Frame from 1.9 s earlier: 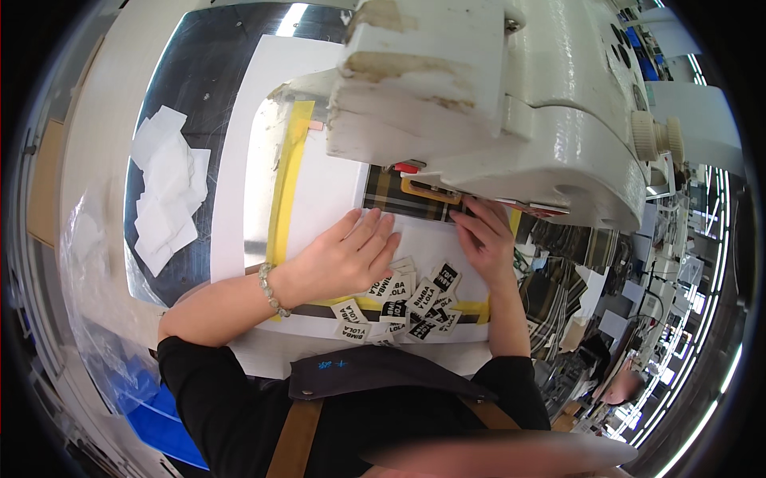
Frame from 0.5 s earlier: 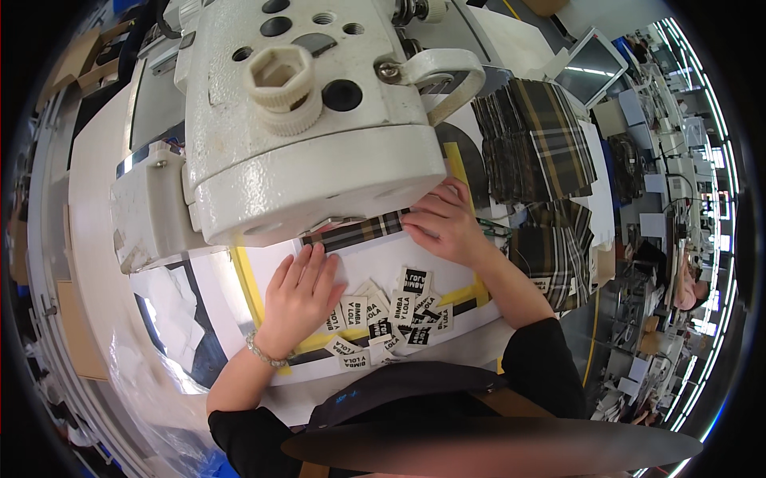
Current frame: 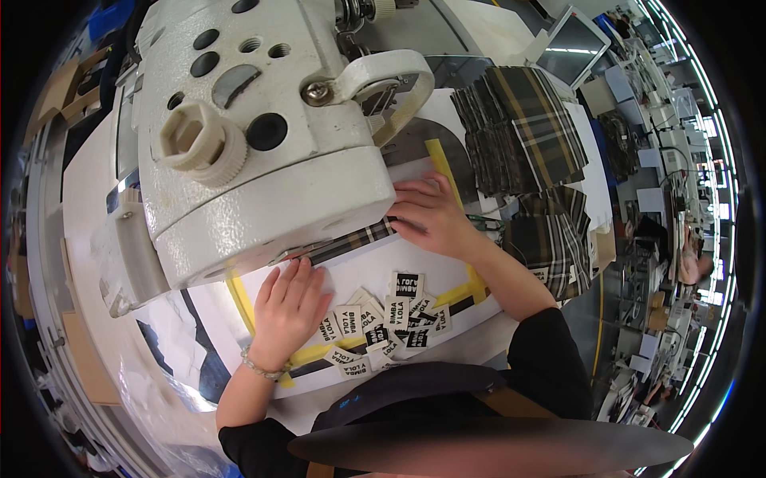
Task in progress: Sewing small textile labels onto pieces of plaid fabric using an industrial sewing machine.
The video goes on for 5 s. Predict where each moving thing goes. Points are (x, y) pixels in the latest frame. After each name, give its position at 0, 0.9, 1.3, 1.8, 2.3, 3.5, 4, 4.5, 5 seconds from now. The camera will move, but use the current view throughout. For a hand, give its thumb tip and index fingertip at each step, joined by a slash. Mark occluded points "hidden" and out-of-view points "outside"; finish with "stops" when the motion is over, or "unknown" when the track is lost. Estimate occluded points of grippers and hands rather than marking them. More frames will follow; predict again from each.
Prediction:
plaid fabric piece: (347, 243) (334, 216) (335, 218) (339, 214) (333, 213) (335, 212) (339, 207) stops
left hand: (323, 292)/(316, 270) (383, 278)/(389, 266) (391, 263)/(392, 244) (396, 270)/(399, 232) (372, 299)/(356, 247) (308, 242)/(287, 209) (312, 238)/(299, 204) (311, 236)/(295, 202) (307, 234)/(288, 201)
right hand: (398, 225)/(391, 213) (399, 206)/(388, 199) (394, 214)/(379, 202) (404, 195)/(395, 198) (396, 216)/(382, 211) (389, 196)/(383, 190) stops

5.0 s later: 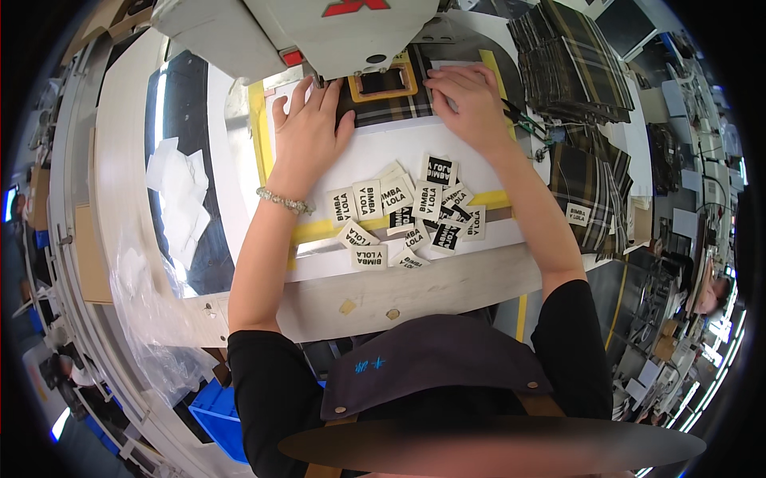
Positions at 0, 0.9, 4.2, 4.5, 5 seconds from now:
plaid fabric piece: (385, 91) (382, 93) (377, 71) stops
white BIMBA Y LOLA label: hidden hidden (424, 187) (374, 107) (401, 117)
left hand: (349, 114)/(336, 80) (334, 113)/(331, 84) (421, 194)/(415, 184) (387, 117)/(386, 117) (388, 134)/(394, 124)
right hand: (438, 90)/(433, 85) (444, 95)/(436, 92) (413, 203)/(429, 178) (395, 124)/(405, 114) (406, 123)/(414, 115)

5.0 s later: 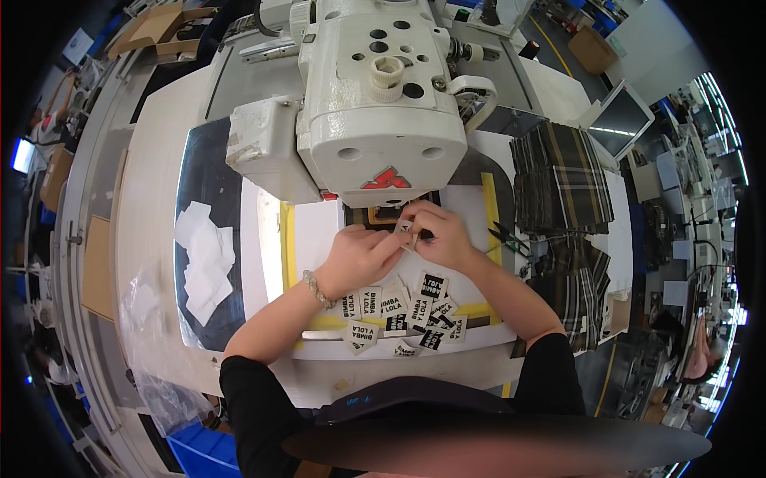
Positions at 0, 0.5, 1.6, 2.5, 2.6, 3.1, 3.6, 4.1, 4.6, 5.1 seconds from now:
white BIMBA Y LOLA label: (406, 231) (400, 239) (392, 214) (384, 209) (383, 209) (386, 209) (398, 228) (395, 231) (376, 256) (379, 245)
left hand: (393, 246)/(398, 239) (381, 259)/(392, 254) (379, 238)/(388, 229) (385, 242)/(390, 230) (383, 244)/(388, 232) (385, 250)/(391, 237) (382, 238)/(392, 227) (388, 243)/(393, 228) (383, 258)/(388, 248) (385, 247)/(387, 240)
right hand: (409, 234)/(416, 230) (410, 238)/(415, 241) (401, 231)/(397, 225) (400, 220)/(395, 214) (400, 217)/(395, 211) (398, 219)/(395, 213) (417, 232)/(408, 233) (414, 237)/(406, 235) (385, 293)/(391, 294) (393, 253)/(391, 240)

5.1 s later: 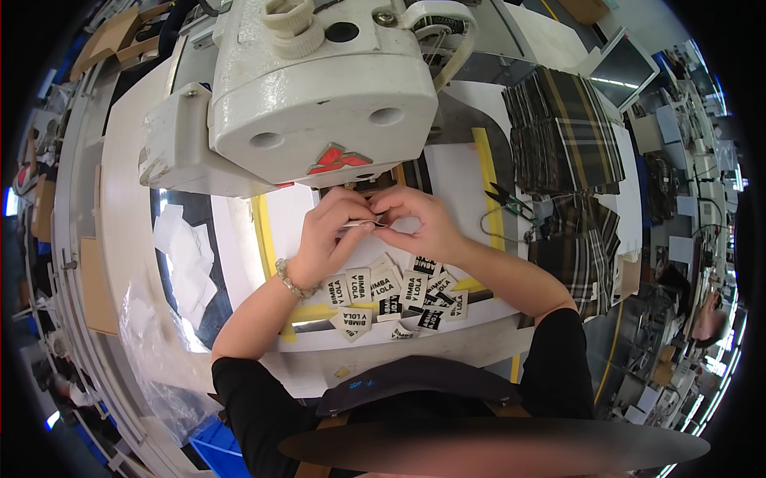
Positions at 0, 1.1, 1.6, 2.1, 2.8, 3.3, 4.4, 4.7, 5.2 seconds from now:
white BIMBA Y LOLA label: (363, 223) (370, 189) (367, 187) (363, 184) stops
left hand: (370, 225)/(371, 217) (370, 223)/(376, 214) (372, 230)/(379, 210) (372, 225)/(382, 201) (376, 234)/(383, 219) (379, 234)/(382, 214) (370, 228)/(360, 188) (370, 224)/(341, 175) (371, 225)/(337, 173)
right hand: (380, 229)/(376, 215) (388, 199)/(376, 186) (390, 198)/(377, 186) (388, 195)/(374, 181) (389, 205)/(380, 196) (386, 198)/(371, 185) (382, 202)/(376, 190) (379, 200)/(369, 185) (377, 198)/(366, 179)

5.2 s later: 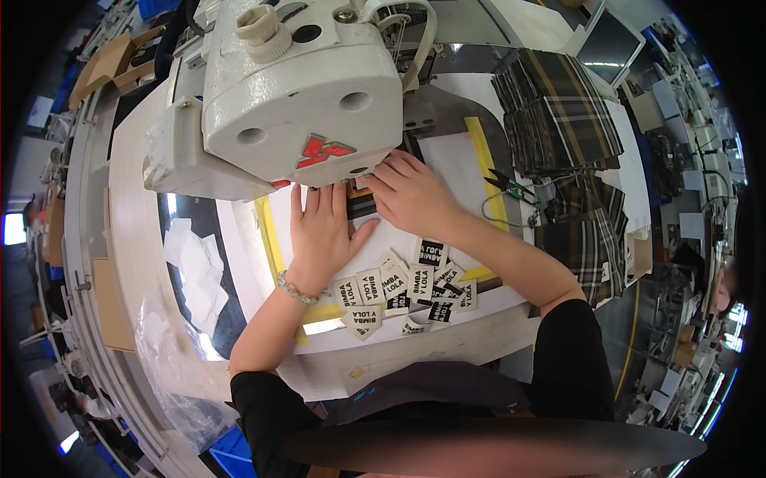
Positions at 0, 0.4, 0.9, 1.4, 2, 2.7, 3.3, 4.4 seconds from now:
left hand: (375, 222)/(337, 174) (369, 221)/(333, 177) (364, 221)/(328, 175) (363, 223)/(323, 176) (358, 223)/(324, 179) (344, 214)/(315, 178) (344, 219)/(314, 185) (358, 211)/(366, 191)
right hand: (379, 195)/(365, 177) (389, 197)/(373, 178) (383, 198)/(363, 182) (376, 200)/(367, 187) (372, 199)/(361, 187) (385, 188)/(370, 169) (393, 190)/(371, 177) (394, 204)/(387, 190)

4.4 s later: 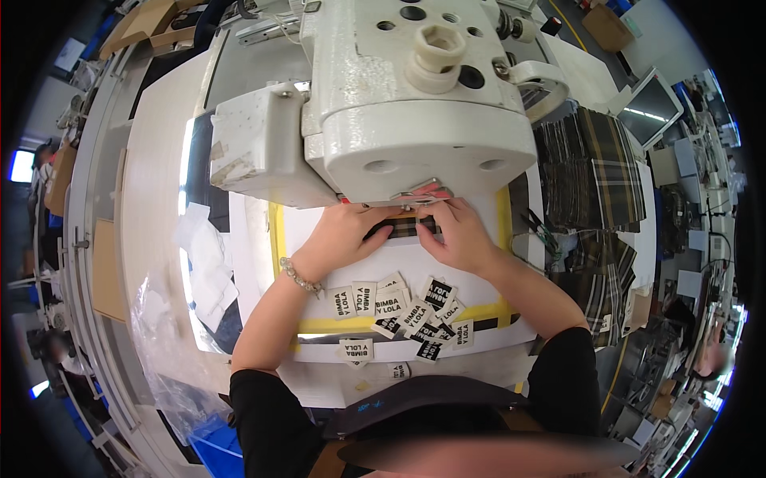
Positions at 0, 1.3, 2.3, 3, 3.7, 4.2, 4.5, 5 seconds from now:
plaid fabric piece: (402, 225) (402, 225) (402, 225) (402, 225) (402, 225) (428, 218) (425, 211) (421, 213)
white BIMBA Y LOLA label: (407, 209) hidden hidden (424, 213) stops
left hand: (385, 229)/(396, 211) (382, 216)/(388, 206) (370, 225)/(384, 208) (357, 207)/(358, 198) (327, 200)/(321, 195) (348, 246)/(361, 234) (354, 240)/(367, 229) (349, 229)/(354, 225)
right hand: (421, 230)/(419, 215) (407, 223)/(404, 216) (405, 236)/(405, 232) (397, 246)/(401, 242) (446, 197)/(445, 198) (523, 239)/(528, 221) (538, 246)/(550, 229) (535, 238)/(541, 224)

